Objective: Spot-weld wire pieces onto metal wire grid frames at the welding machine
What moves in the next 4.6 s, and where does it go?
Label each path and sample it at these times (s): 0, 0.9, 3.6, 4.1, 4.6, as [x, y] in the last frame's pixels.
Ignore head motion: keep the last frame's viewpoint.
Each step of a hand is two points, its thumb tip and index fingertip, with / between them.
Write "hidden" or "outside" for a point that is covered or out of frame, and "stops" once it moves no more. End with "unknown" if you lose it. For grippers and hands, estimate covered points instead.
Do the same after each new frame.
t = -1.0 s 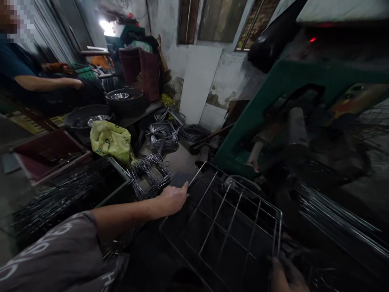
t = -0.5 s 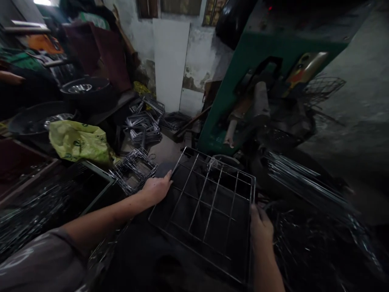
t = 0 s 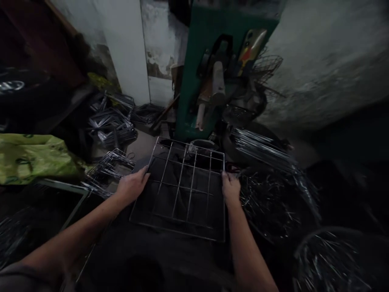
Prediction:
left hand: [148, 173]/[147, 165] [162, 146]/[163, 149] [160, 145]/[165, 150] [158, 145]/[163, 151] [157, 146]/[164, 152]
right hand: [225, 172]/[222, 174] [226, 223]/[225, 227] unknown

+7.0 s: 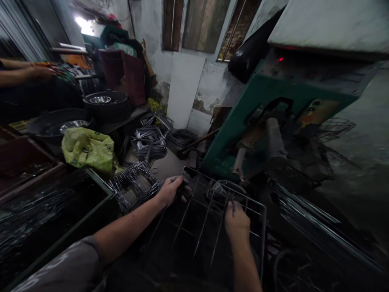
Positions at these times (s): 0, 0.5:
metal wire grid frame: [210, 227] [219, 220]
small U-shaped wire piece: [220, 195] [229, 189]
left hand: [185, 176]/[187, 183] [194, 168]/[196, 176]
right hand: [230, 203]/[228, 203] [239, 193]/[237, 194]

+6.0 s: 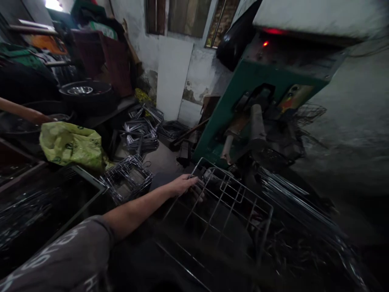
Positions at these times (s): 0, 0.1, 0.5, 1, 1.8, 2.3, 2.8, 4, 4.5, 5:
metal wire grid frame: [216, 219] [214, 221] [215, 213] [216, 211] [215, 211] [221, 204] [222, 202] [222, 199] [217, 197] [214, 195]
small U-shaped wire piece: [232, 190] [233, 191] [230, 184] [230, 186] [230, 186] [235, 177] [235, 176] [236, 173] [228, 168] [228, 166]
left hand: [199, 179]/[203, 184] [200, 179]/[204, 185] [198, 178]/[202, 184] [197, 178]/[202, 184] [198, 178]/[202, 185] [204, 169]/[208, 177] [205, 169]/[209, 177] [207, 166]/[211, 173] [196, 163]/[200, 168] [196, 160]/[198, 165]

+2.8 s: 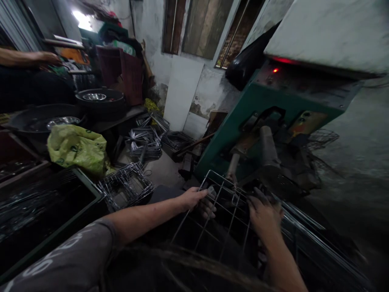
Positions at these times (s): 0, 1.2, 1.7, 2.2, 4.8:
metal wire grid frame: [226, 231] [226, 227] [220, 223] [217, 221] [215, 245]
small U-shaped wire piece: [242, 201] [242, 198] [234, 191] [234, 190] [232, 204]
left hand: [209, 190]/[213, 199] [212, 187]/[215, 195] [200, 182]/[204, 188] [200, 179]/[201, 185] [197, 188]/[200, 194]
right hand: [249, 201]/[246, 198] [251, 197]/[247, 194] [274, 237]/[266, 236] unknown

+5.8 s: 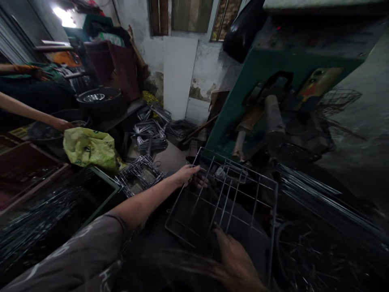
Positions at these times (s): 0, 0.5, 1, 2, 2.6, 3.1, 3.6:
metal wire grid frame: [225, 203] [229, 205] [234, 197] [239, 187] [239, 186] [236, 166] [228, 145]
small U-shaped wire piece: [235, 173] [237, 172] [241, 164] [245, 155] [245, 154] [233, 135] [224, 122]
straight wire rod: [224, 204] [226, 205] [229, 196] [234, 187] [234, 187] [238, 166] [229, 147]
left hand: [201, 165]/[206, 171] [202, 165]/[208, 170] [206, 159]/[213, 164] [210, 153]/[215, 159] [211, 152]/[215, 157] [205, 141]/[212, 144] [200, 130]/[207, 131]
right hand: [216, 260]/[211, 231] [223, 260]/[213, 239] [226, 248]/[219, 229] [233, 235]/[225, 217] [235, 233]/[227, 214] [256, 206]/[254, 194] [253, 171]/[252, 169]

